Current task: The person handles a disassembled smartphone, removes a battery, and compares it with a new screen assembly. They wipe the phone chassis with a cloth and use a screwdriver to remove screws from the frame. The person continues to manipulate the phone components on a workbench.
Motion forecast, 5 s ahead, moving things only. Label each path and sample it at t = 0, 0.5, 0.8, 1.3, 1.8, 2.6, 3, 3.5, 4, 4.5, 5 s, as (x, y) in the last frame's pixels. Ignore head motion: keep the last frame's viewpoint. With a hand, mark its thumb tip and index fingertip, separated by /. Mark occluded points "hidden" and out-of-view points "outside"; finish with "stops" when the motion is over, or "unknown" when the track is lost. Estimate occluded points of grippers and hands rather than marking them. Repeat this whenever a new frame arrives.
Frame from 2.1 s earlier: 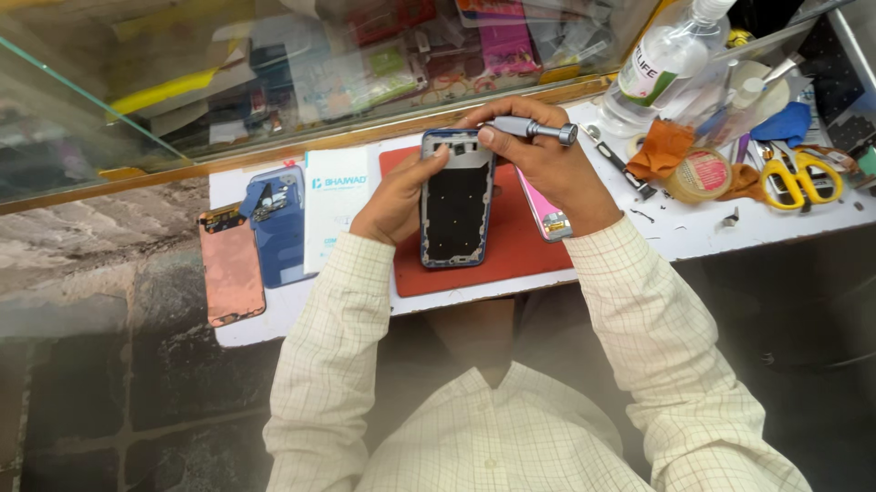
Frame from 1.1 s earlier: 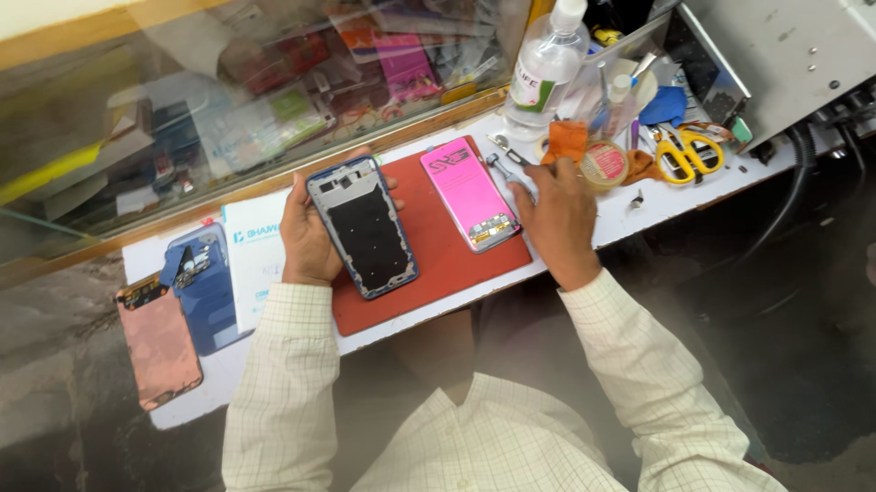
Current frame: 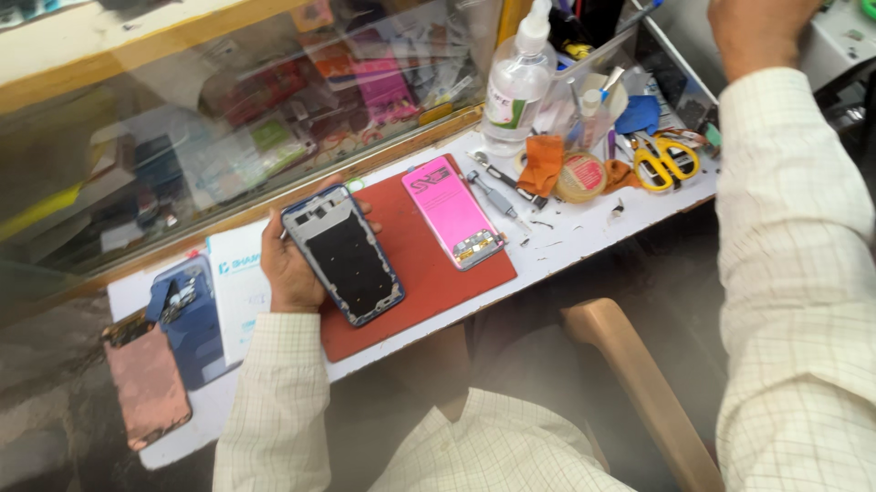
small metal scraper blade: hidden hidden (548, 155) (370, 202) (327, 203) (319, 205) (317, 207) (311, 211) (304, 218) (312, 208) (316, 205)
left hand: (272, 206)/(339, 180) (274, 212)/(340, 179) (274, 212)/(340, 177) (277, 214)/(333, 182) (285, 216)/(329, 184) (283, 218)/(328, 183) (284, 221)/(328, 183) stops

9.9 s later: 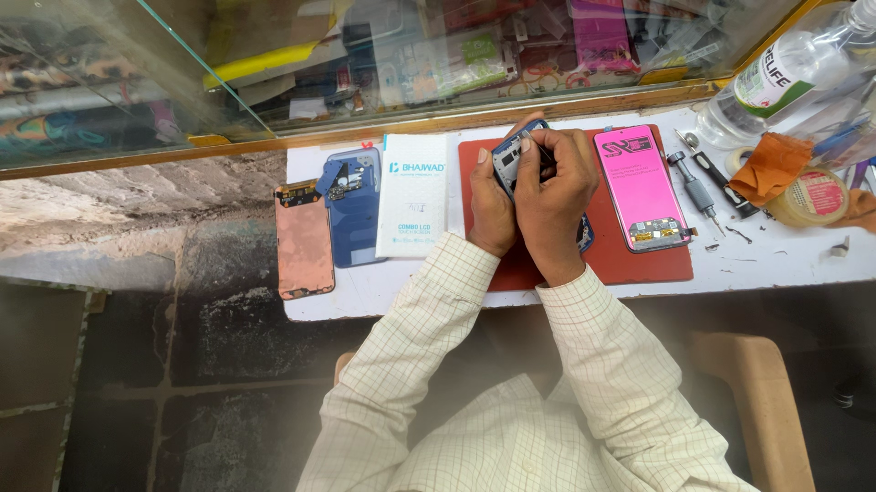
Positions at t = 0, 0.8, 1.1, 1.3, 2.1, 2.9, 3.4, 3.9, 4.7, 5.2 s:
small metal scraper blade: (524, 137) (514, 140) (513, 141) (513, 141) (516, 138) (513, 141) (510, 143) (513, 140) (507, 144) (518, 137)
left hand: (484, 147)/(537, 119) (476, 145)/(524, 121) (476, 146)/(525, 123) (477, 146)/(525, 123) (481, 134)/(533, 114) (499, 138)/(535, 118) (503, 142)/(534, 119) (511, 142)/(533, 120) (496, 143)/(529, 121) (505, 142)/(532, 121)
right hand: (528, 140)/(531, 141) (515, 145)/(518, 143) (515, 145)/(518, 145) (515, 147)/(518, 146) (520, 145)/(524, 141) (516, 149)/(521, 145) (512, 153)/(516, 148) (516, 149)/(520, 145) (511, 151)/(515, 148) (520, 145)/(524, 142)

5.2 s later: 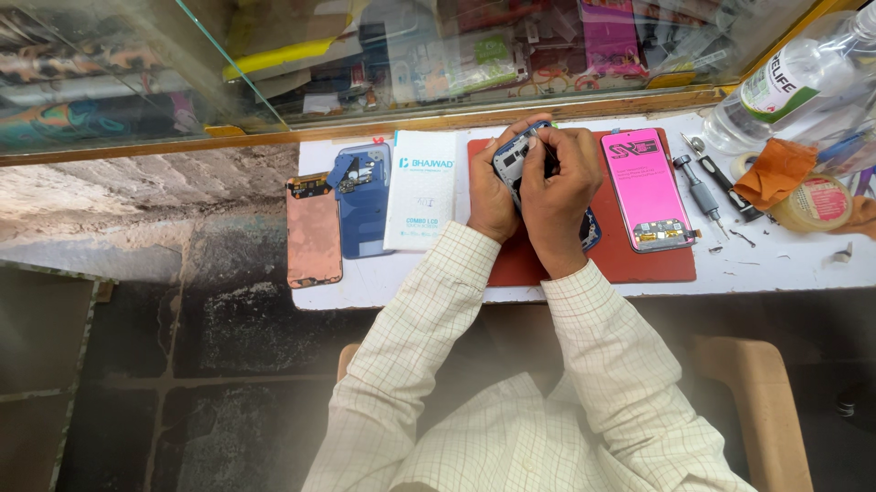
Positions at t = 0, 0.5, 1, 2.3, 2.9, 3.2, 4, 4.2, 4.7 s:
blue phone chassis: (543, 183) (543, 183) (543, 183) (523, 221) (523, 155) (500, 171) (485, 169) (488, 168) (493, 168)
small metal scraper blade: (531, 134) (525, 138) (524, 138) (562, 178) (584, 167) (550, 198) stops
left hand: (518, 138)/(545, 118) (523, 140)/(543, 119) (519, 139)/(544, 118) (539, 130)/(583, 145) (391, 166)/(451, 120) (455, 164)/(493, 112) (413, 166)/(481, 117) (418, 167)/(484, 117) (431, 170)/(492, 118)
right hand: (533, 141)/(536, 139) (528, 145)/(532, 140) (527, 147)/(532, 142) (571, 186)/(568, 175) (587, 177)/(587, 168) (559, 205)/(558, 200) (553, 206)/(551, 201) stops

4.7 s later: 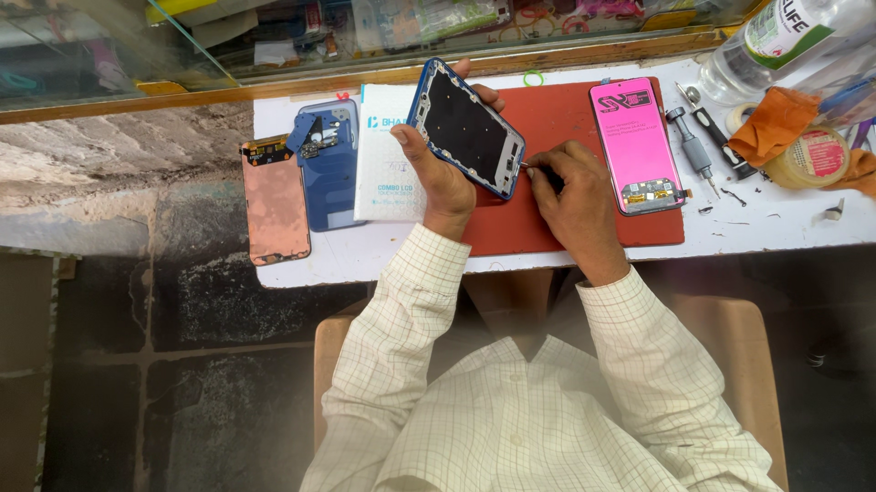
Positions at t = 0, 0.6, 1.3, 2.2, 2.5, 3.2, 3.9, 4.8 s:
left hand: (394, 134)/(464, 69) (396, 134)/(468, 73) (397, 134)/(465, 73) (396, 134)/(465, 74) (396, 135)/(465, 75) (365, 133)/(435, 75) (387, 111)/(461, 64) (393, 112)/(465, 64)
right hand: (533, 169)/(534, 165) (530, 173)/(529, 165) (532, 172)/(532, 167) (528, 172)/(528, 166) (526, 177)/(524, 168) (553, 166)/(550, 159) (528, 176)/(532, 170) (528, 172)/(530, 169)

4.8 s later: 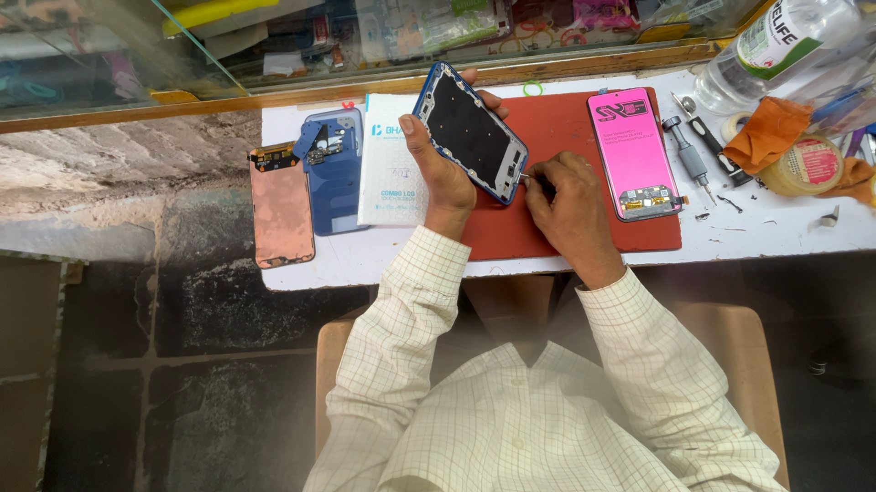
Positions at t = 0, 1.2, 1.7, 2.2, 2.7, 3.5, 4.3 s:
blue phone chassis: (469, 133) (467, 136) (468, 136) (469, 136) (463, 138) (549, 145) (531, 139)
small metal scraper blade: (527, 175) (531, 165) (530, 172) (527, 175) (539, 156) (579, 83) (581, 153)
left hand: (401, 121)/(470, 77) (399, 123)/(467, 78) (399, 126)/(466, 80) (399, 129)/(467, 84) (372, 148)/(434, 81) (508, 183)/(504, 137) (465, 76)/(558, 65)
right hand: (530, 180)/(533, 177) (537, 170)/(538, 168) (535, 177)/(536, 173) (533, 179)/(533, 173) (548, 162)/(544, 157) (584, 99)/(572, 82) (587, 158)/(597, 140)

